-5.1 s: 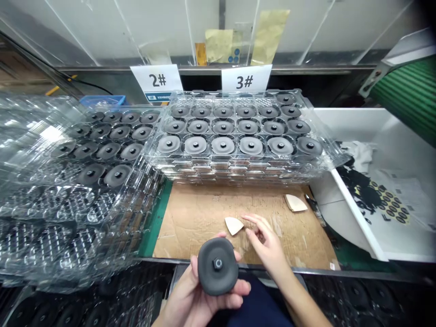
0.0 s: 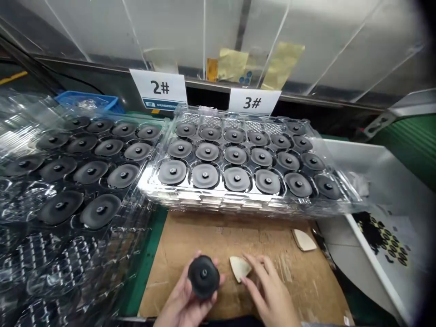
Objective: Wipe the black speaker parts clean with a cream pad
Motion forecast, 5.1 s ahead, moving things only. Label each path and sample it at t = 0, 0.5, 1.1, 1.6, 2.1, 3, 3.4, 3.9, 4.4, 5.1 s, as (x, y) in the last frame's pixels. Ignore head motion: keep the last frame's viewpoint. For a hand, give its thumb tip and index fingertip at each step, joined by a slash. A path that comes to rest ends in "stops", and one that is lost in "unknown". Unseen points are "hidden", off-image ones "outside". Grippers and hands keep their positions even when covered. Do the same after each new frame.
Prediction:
black speaker part: (204, 276) (213, 267) (233, 304) outside (246, 307) (223, 272) (237, 303) outside outside (241, 301)
cream wedge pad: (239, 268) (227, 283) outside (269, 298) (260, 261) (241, 282) outside (250, 298) outside (274, 281)
left hand: (187, 273)/(198, 251) (206, 276)/(208, 245) (238, 316)/(228, 261) outside/(258, 284) unknown
right hand: (244, 283)/(238, 259) (236, 286)/(225, 278) outside/(230, 325) outside (274, 277)/(258, 272) (245, 282)/(237, 271) outside outside/(249, 305) outside (278, 285)/(263, 276)

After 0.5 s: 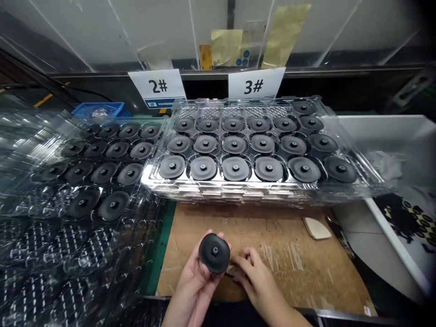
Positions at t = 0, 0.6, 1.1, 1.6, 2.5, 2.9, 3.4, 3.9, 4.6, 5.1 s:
black speaker part: (214, 253) (231, 287) (261, 320) (243, 290) (224, 258) (233, 286) (234, 317) (242, 314) (235, 285) (233, 270)
cream wedge pad: (233, 269) outside (260, 283) (254, 248) (246, 268) outside (234, 281) outside (270, 266) (264, 286)
left hand: (206, 261)/(210, 234) (233, 297)/(228, 248) (260, 324)/(255, 269) unknown
right hand: (242, 272)/(231, 265) (245, 321)/(221, 304) outside/(262, 315) (268, 263)/(251, 258) (250, 268)/(242, 258) (244, 314)/(222, 312) (258, 321)/(234, 288) outside (275, 271)/(260, 262) (265, 284)/(254, 277)

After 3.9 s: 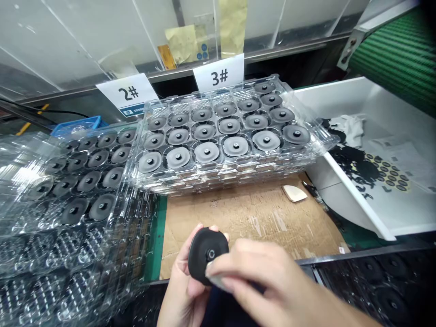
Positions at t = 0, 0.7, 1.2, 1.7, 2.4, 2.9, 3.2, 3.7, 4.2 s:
black speaker part: (208, 256) (204, 239) (206, 231) (195, 235) (192, 230) (204, 238) (196, 240) (199, 240) (201, 241)
cream wedge pad: (219, 281) (234, 221) (244, 245) (223, 260) (242, 247) (200, 249) (233, 259) (232, 271) (241, 235)
left hand: (202, 263)/(204, 225) (190, 260)/(197, 218) (196, 244)/(201, 213) (192, 247)/(187, 217) (181, 237)/(183, 215) (200, 243)/(196, 220) (194, 248)/(188, 217) (194, 248)/(192, 220) (193, 253)/(191, 221)
right hand: (219, 275)/(202, 274) (237, 223)/(227, 220) (244, 244)/(236, 240) (227, 256)/(217, 263) (244, 239)/(237, 240) (212, 252)/(197, 249) (231, 256)/(219, 258) (226, 252)/(217, 259) (238, 234)/(232, 229)

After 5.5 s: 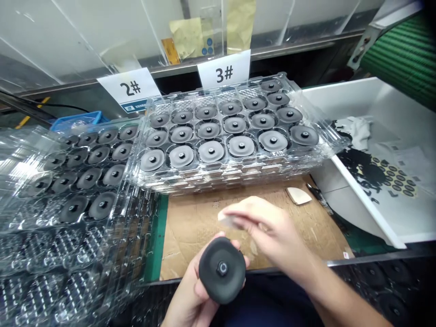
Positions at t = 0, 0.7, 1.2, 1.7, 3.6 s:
black speaker part: (222, 270) (221, 266) (225, 274) (229, 283) (224, 275)
cream wedge pad: (229, 221) (241, 232) (235, 269) (212, 261) (237, 218)
left hand: (203, 288)/(223, 237) (198, 275)/(221, 237) unknown
right hand: (238, 225)/(222, 224) (248, 234)/(239, 226) (248, 280)/(227, 291) (247, 289)/(223, 275) (249, 222)/(230, 216)

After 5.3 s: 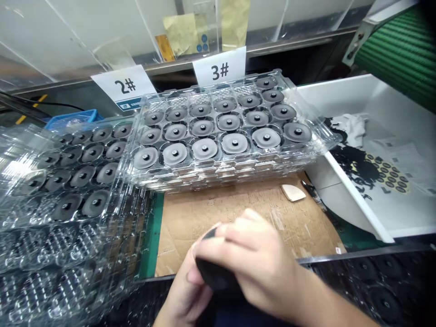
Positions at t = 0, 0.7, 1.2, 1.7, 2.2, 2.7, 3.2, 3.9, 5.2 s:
black speaker part: hidden (204, 242) (218, 251) (223, 262) (217, 232) (213, 238) (212, 254) (207, 246) (205, 245)
cream wedge pad: hidden (201, 267) (225, 234) (201, 236) (248, 223) (237, 240) (198, 228) (231, 241) (211, 274)
right hand: (225, 264)/(205, 264) (205, 261)/(188, 261) (232, 247)/(215, 242) (225, 236)/(209, 234) (251, 236)/(246, 219) (240, 230)/(232, 227) (214, 256)/(198, 240) (246, 266)/(228, 247) (209, 264)/(189, 260)

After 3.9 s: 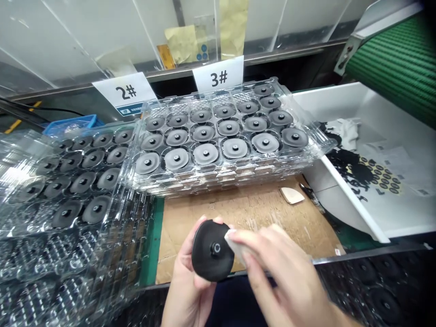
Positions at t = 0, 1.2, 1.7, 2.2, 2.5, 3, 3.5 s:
black speaker part: (213, 250) (209, 249) (214, 258) (221, 269) (200, 266) (202, 273) (187, 319)
cream wedge pad: (236, 244) (218, 278) (228, 235) (211, 229) (227, 228) stops
left hand: (211, 274)/(206, 223) (203, 250)/(207, 228) unknown
right hand: (251, 268)/(233, 250) (216, 268)/(196, 264) (247, 254)/(224, 246) (229, 233)/(209, 232) (234, 226)/(225, 221) (231, 240)/(228, 234) outside/(189, 314)

